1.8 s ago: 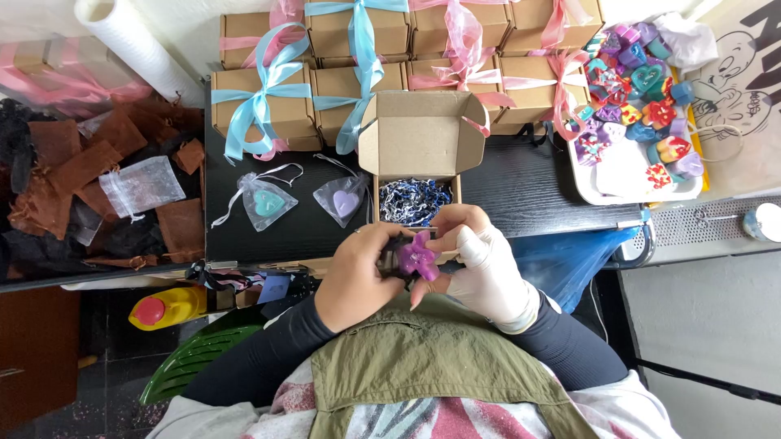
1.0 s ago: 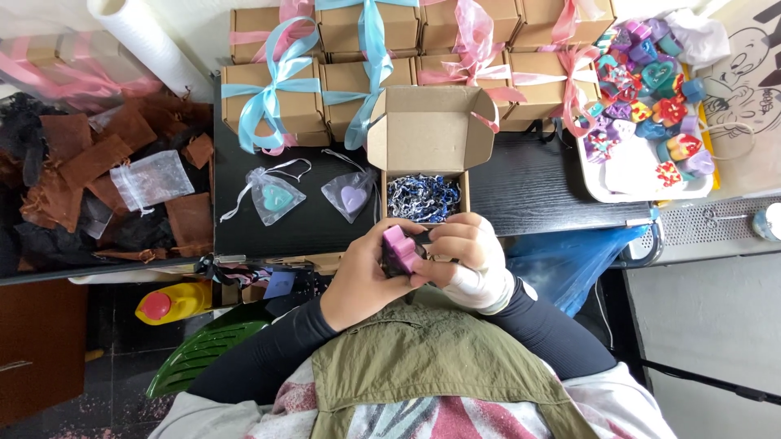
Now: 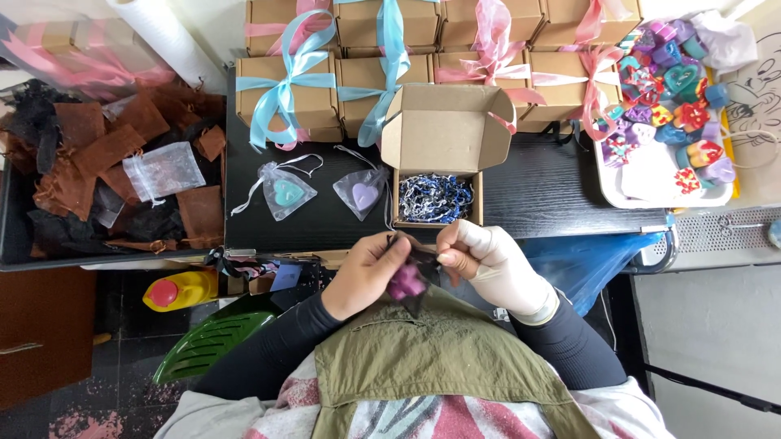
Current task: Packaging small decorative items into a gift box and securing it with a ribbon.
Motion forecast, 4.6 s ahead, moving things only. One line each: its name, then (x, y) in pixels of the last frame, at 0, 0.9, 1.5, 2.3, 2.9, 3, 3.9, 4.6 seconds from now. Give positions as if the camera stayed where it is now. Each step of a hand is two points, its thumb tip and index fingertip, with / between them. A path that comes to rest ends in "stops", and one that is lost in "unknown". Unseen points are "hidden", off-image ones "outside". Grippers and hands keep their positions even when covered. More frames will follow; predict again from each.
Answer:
purple flower-shaped ornament: (405, 282) (386, 257) (464, 214) (445, 223) (438, 213) stops
black organza pouch: (408, 274) (390, 254) (469, 208) (444, 215) stops
sheer pouch with lavender heart: (362, 194) (362, 194) (362, 194) (362, 194) (362, 194) (362, 194) (359, 203) (424, 201)
small cardboard gift box: (437, 198) (437, 198) (437, 198) (437, 198) (446, 210) (449, 210) (436, 204) (436, 204)
left hand: (401, 246)/(415, 262) (359, 207)/(381, 186) (425, 237)/(414, 216) (405, 240)/(421, 231) (427, 242)/(408, 229) (428, 241)/(413, 224) (367, 216)/(357, 186) (428, 212)/(419, 187)
right hand: (438, 258)/(446, 258) (457, 284)/(464, 258) (474, 204)/(471, 184) (438, 207)/(440, 194) (441, 252)/(462, 204) (439, 249)/(464, 194) (445, 230)/(453, 199) (479, 217)/(474, 203)

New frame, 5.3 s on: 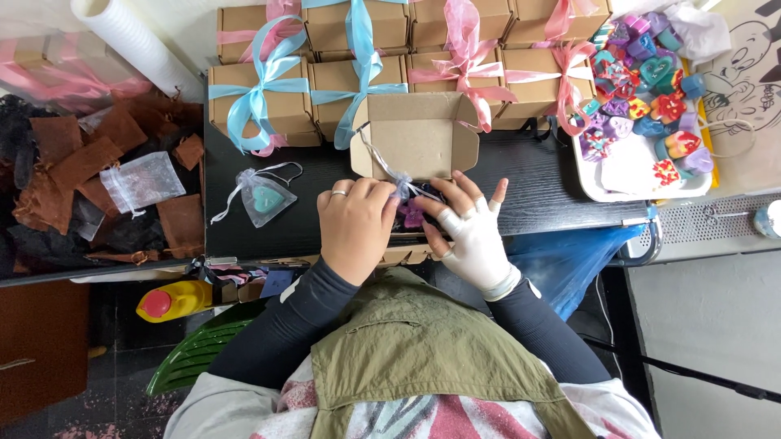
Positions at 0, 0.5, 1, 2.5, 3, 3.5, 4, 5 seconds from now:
sheer pouch with teal heart: (265, 198) (265, 198) (265, 198) (296, 193) (353, 229) (440, 237) (458, 181) (438, 205)
left hand: (395, 200)/(392, 190) (390, 203)/(398, 192) (386, 210)/(393, 189) (307, 201)/(291, 176) (375, 240)/(338, 191) (435, 263)/(452, 212) (419, 230)/(407, 221) (424, 235)/(417, 221)
right hand: (427, 227)/(419, 202) (415, 240)/(407, 224) (401, 236)/(409, 175) (385, 221)/(391, 208) (408, 234)/(415, 199) (447, 246)/(441, 221) (464, 187)/(468, 172) (441, 212)/(458, 202)

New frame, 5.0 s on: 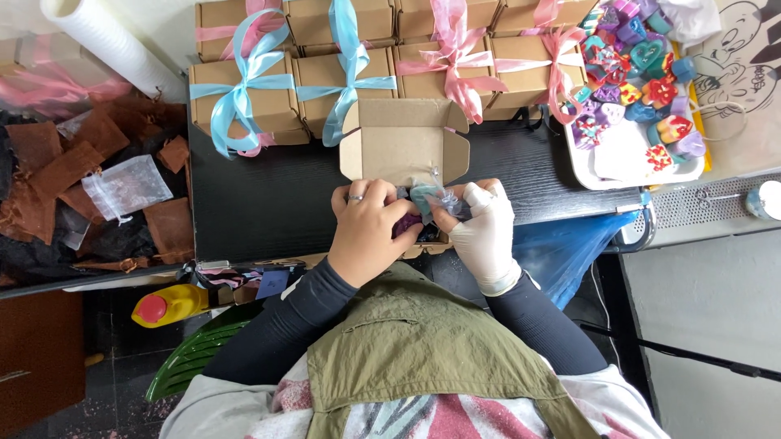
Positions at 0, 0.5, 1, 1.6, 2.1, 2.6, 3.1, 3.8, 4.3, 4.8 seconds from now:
small cardboard gift box: (406, 216) (406, 216) (406, 216) (406, 216) (406, 216) (406, 216) (406, 216) (394, 207) (394, 210) (389, 217)
left hand: (417, 230)/(409, 216) (411, 225)/(402, 216) (413, 225)/(400, 217) (433, 234)/(430, 182) (425, 210)/(400, 190) (432, 224)/(402, 191) (391, 217)/(387, 180) (351, 214)/(328, 175) (377, 230)/(384, 227) (367, 252)/(372, 237)
right hand: (432, 206)/(449, 195) (433, 205)/(455, 198) (427, 207)/(448, 182) (436, 235)/(437, 222) (431, 249)/(417, 236) (409, 251)/(413, 219) (490, 194)/(485, 176) (445, 184)/(453, 141) (448, 190)/(453, 147) (433, 181)/(429, 162)

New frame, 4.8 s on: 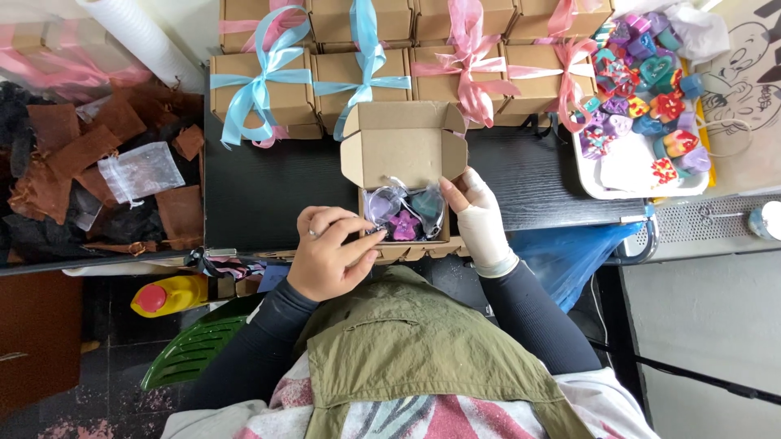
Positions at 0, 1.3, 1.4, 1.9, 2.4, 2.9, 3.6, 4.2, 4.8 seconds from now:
small cardboard gift box: (404, 213) (397, 224) (396, 227) (413, 233) (421, 233) (415, 238) (410, 187) (411, 177) (411, 177)
left hand: (375, 249)/(381, 235) (372, 238)/(357, 182) (371, 233)/(360, 194) (394, 257)/(379, 220) (402, 267)/(357, 187) (391, 261)/(384, 234) (346, 245)/(345, 232) (204, 278)/(177, 284) (188, 276)/(176, 283)
right hand: (443, 183)/(439, 164) (455, 267)/(446, 190) (435, 267)/(442, 185) (463, 240)/(447, 202) (442, 250)/(494, 170) (445, 266)/(454, 239) (408, 232)/(426, 192) (410, 204)/(419, 180) (412, 202)/(418, 181)

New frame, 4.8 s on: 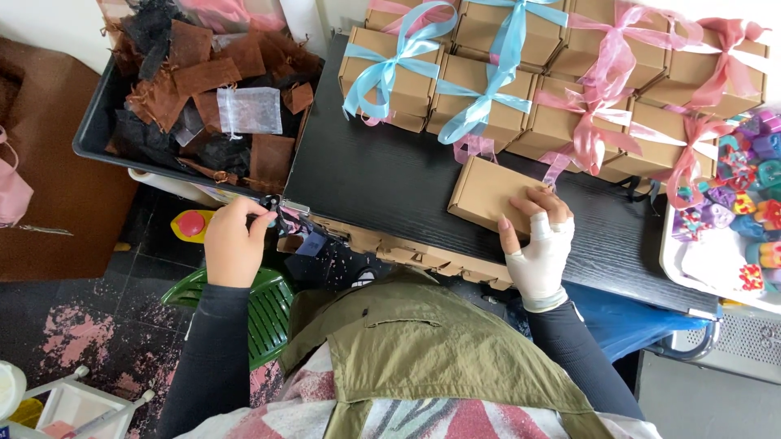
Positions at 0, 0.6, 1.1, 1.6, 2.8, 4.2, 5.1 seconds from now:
small cardboard gift box: (494, 196) (494, 196) (494, 196) (494, 196) (494, 196) (494, 196) (471, 201)
black ribbon: (271, 213) (265, 206) (260, 194) (405, 260) (635, 260) (493, 243) (493, 243)
left hand: (272, 214)/(260, 216) (260, 214)/(256, 195) (251, 179)/(231, 149) (378, 276)/(402, 245) (441, 201)/(451, 185) (441, 285)/(467, 291) (443, 197)/(455, 214)
right hand: (500, 220)/(514, 202) (502, 219)/(516, 202) (503, 219)/(517, 202) (436, 271)/(434, 215) (780, 344)/outside (595, 284)/(611, 227) (467, 247)/(539, 196)

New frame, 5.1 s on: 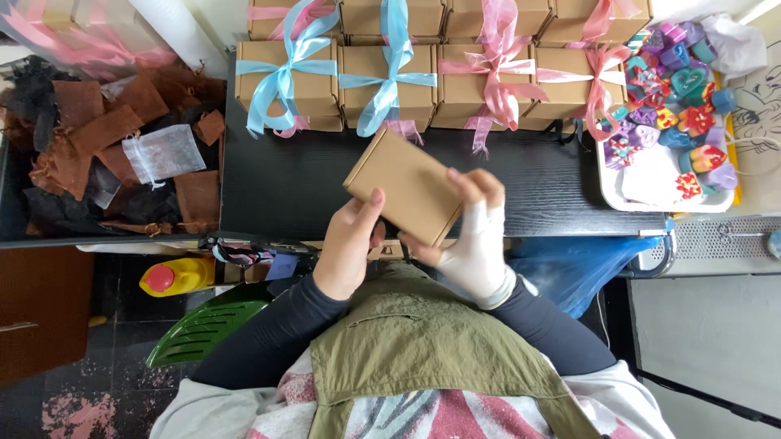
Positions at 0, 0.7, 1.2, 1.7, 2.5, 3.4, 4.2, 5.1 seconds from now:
small cardboard gift box: (405, 188) (371, 231) (371, 235) (391, 221) (428, 217) stops
black ribbon: (287, 241) (430, 231) (405, 245) (448, 242) (457, 205) (412, 200) (449, 249) (518, 227)
left hand: (372, 194)/(394, 205) (342, 199)/(377, 197) (345, 196)/(399, 207) (364, 194)/(375, 167) (342, 234)/(342, 220) (444, 282)/(446, 249) (412, 290)/(426, 189) (409, 250)/(424, 219)
right hand: (410, 237)/(460, 169) (464, 223)/(452, 235) (409, 248)/(391, 260) (475, 231)/(474, 245) (498, 194)/(509, 205) (409, 249)/(404, 236) (509, 305)/(484, 287) outside/(673, 229)

